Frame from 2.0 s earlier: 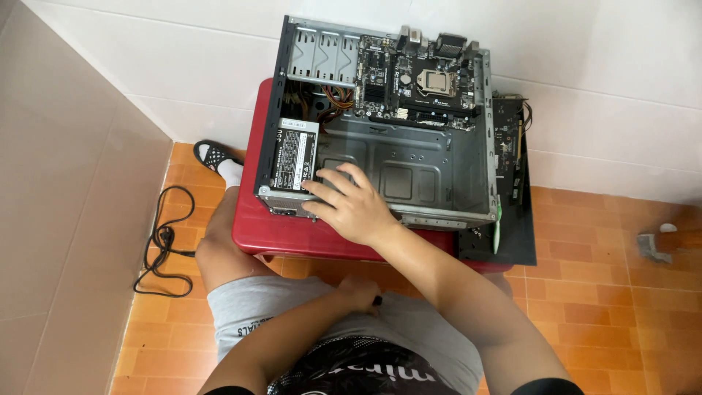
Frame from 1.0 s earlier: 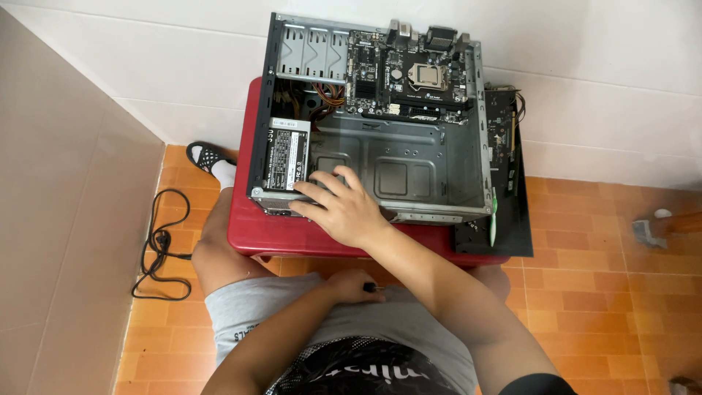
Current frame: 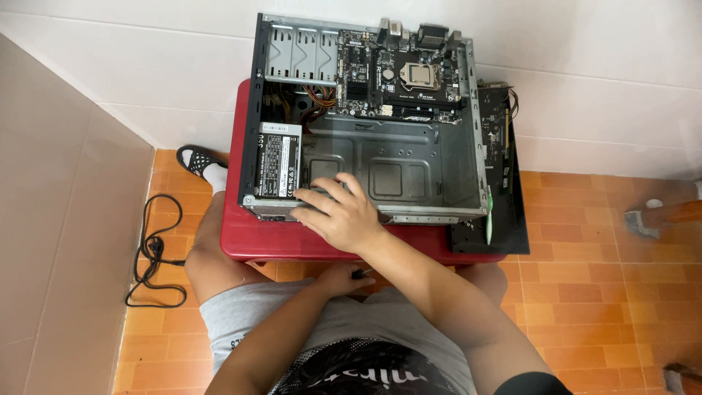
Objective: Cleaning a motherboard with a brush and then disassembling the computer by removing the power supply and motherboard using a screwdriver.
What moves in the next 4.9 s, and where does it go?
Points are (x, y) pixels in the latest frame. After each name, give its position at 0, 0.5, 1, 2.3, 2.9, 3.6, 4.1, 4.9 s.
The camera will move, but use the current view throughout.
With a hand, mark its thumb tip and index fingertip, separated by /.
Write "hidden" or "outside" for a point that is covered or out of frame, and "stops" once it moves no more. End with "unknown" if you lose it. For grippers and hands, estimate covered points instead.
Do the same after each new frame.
black-handled screwdriver: (359, 274) (359, 275) (359, 273) (367, 285) (363, 288) (338, 277) (320, 295) (239, 249)
left hand: (374, 281)/(360, 281) (374, 280)/(360, 283) (374, 279)/(361, 281) (381, 293)/(375, 288) (379, 296)/(377, 292) (348, 285)/(348, 271) (315, 315)/(320, 283) (246, 256)/(241, 247)
right hand: (296, 213)/(298, 210) (299, 212)/(296, 211) (299, 214)/(298, 210) (491, 211)/(493, 215) (472, 219)/(476, 219) (539, 206)/(495, 207) (369, 203)/(370, 223) (262, 213)/(251, 137)

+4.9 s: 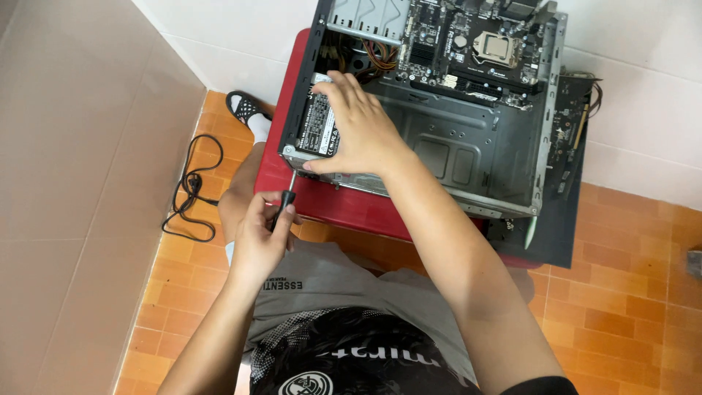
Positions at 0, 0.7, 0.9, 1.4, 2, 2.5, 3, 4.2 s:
left hand: (290, 210)/(287, 200) (283, 199)/(284, 192) (282, 198)/(282, 191) (282, 196)/(284, 192) (275, 181)/(294, 189) (267, 179)/(283, 186) (275, 175)/(294, 193) (269, 172)/(295, 181)
right hand: (313, 171)/(318, 89) (314, 170)/(326, 107) stops

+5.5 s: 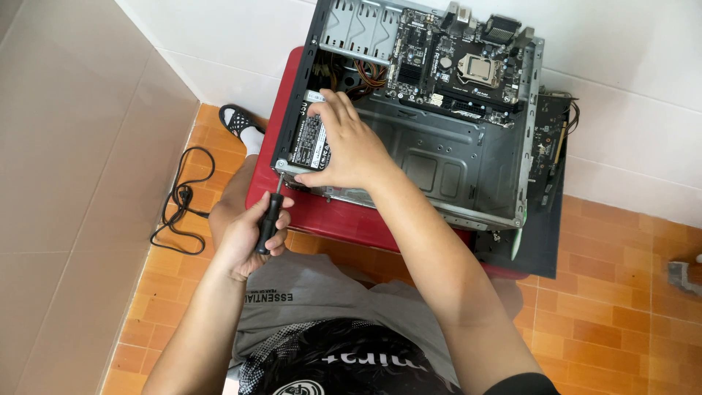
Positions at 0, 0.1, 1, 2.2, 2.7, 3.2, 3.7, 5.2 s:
black-handled screwdriver: (271, 214) (270, 214) (273, 215) (273, 217) (273, 217) (268, 224) (266, 227) (268, 233)
left hand: (263, 189)/(286, 200) (262, 189)/(289, 201) (264, 189)/(290, 202) (265, 185)/(288, 199) (268, 182)/(287, 197) (275, 177)/(282, 186) (274, 176)/(287, 181) (277, 174)/(289, 182)

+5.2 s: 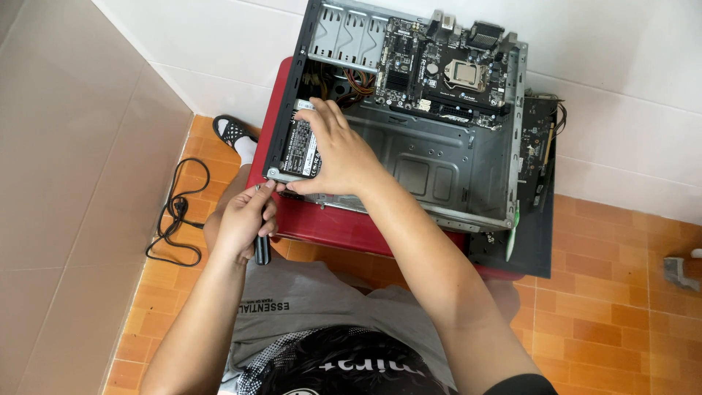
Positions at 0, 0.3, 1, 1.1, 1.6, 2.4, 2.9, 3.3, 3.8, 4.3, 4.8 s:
black-handled screwdriver: (262, 239) (262, 238) (264, 242) (263, 242) (261, 244) (296, 247) (305, 262) (299, 246) (310, 237) (313, 233) (312, 230)
small silver screw: (274, 185) (275, 185) (282, 186) (282, 187) (287, 186) (374, 247) (499, 249) (493, 244) hidden hidden hidden
left hand: (270, 181)/(282, 188) (270, 181)/(283, 189) (272, 188)/(283, 191) (272, 188)/(284, 190) (285, 190)/(289, 188) (304, 261)/(308, 240) (317, 261)/(325, 240) (307, 256)/(310, 242) (313, 242)/(309, 237) (317, 240)/(309, 231) (318, 236)/(312, 231)
right hand: (295, 189)/(301, 117) (295, 189)/(300, 117) (290, 187)/(308, 139) (289, 186)/(288, 150) (288, 185)/(287, 183) (373, 248)/(373, 250) (503, 255)/(505, 254) (496, 253)/(499, 250) (585, 238)/(571, 221) (310, 195)/(305, 138) (301, 194)/(298, 126)

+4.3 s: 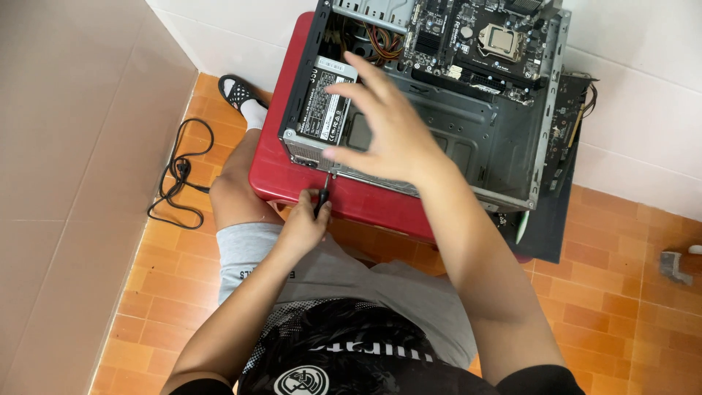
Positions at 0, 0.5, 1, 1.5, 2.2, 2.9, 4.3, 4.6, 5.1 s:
left hand: (327, 206)/(319, 196) (328, 202)/(322, 196) (325, 191)/(325, 190) (332, 204)/(326, 194) (325, 201)/(325, 202) (316, 204)/(325, 205) (323, 210)/(320, 210) (312, 208)/(327, 215) (312, 211)/(322, 217)
right hand: (330, 154)/(329, 91) (317, 155)/(319, 81) (318, 151)/(320, 86) (319, 147)/(319, 84) (318, 150)/(319, 86) stops

